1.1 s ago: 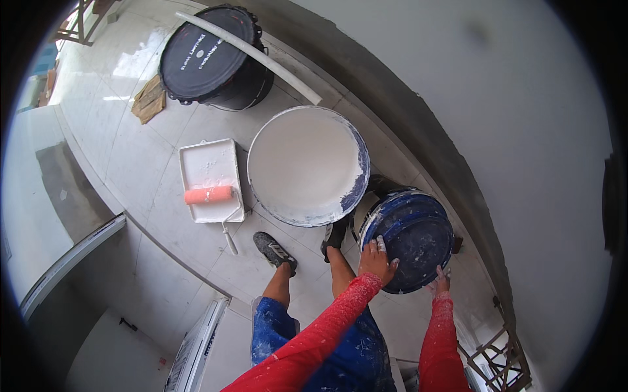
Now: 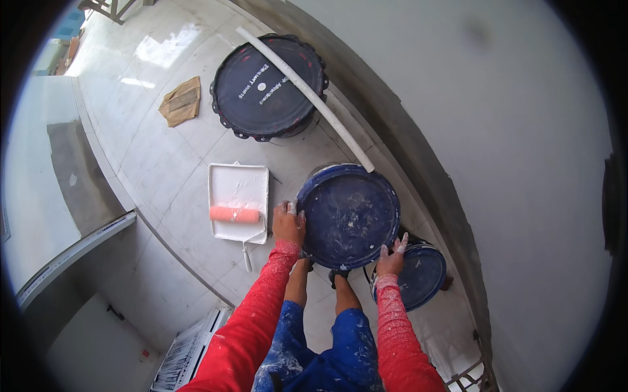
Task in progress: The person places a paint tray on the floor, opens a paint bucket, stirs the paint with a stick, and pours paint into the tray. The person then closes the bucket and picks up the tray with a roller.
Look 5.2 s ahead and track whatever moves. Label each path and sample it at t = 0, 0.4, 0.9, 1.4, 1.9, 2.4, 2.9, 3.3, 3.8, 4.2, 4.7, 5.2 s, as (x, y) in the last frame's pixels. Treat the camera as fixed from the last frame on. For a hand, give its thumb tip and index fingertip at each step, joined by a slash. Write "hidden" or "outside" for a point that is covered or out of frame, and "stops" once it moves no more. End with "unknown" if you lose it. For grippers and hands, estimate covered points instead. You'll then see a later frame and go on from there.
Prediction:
white paint tray: (238, 202) (238, 202) (238, 202) (238, 202) (238, 202) (238, 202) (238, 202) (238, 202) (244, 201) (242, 200) (238, 199) (174, 203)
pink paint roller: (235, 215) (235, 215) (235, 215) (235, 215) (235, 215) (235, 215) (235, 215) (235, 215) (238, 216) (236, 207) (233, 206) (170, 213)
left hand: (303, 215)/(295, 199) (332, 237)/(344, 210) (303, 246)/(303, 226) (237, 358)/(231, 353) (197, 328)/(196, 315) (172, 328)/(172, 317) (149, 225)/(154, 205) (152, 157)/(148, 153) (245, 159)/(249, 156) (250, 160)/(250, 159) (238, 160)/(242, 161) (163, 159)/(170, 159)
right hand: (383, 246)/(404, 230) (351, 243)/(360, 212) (372, 306)/(386, 285) (393, 372)/(393, 359) (316, 363)/(326, 355) (260, 373)/(271, 369) (238, 323)/(248, 313) (211, 278)/(216, 276) (251, 249)/(264, 251) (243, 240)/(254, 237) (242, 241)/(254, 238) (209, 263)/(227, 255)

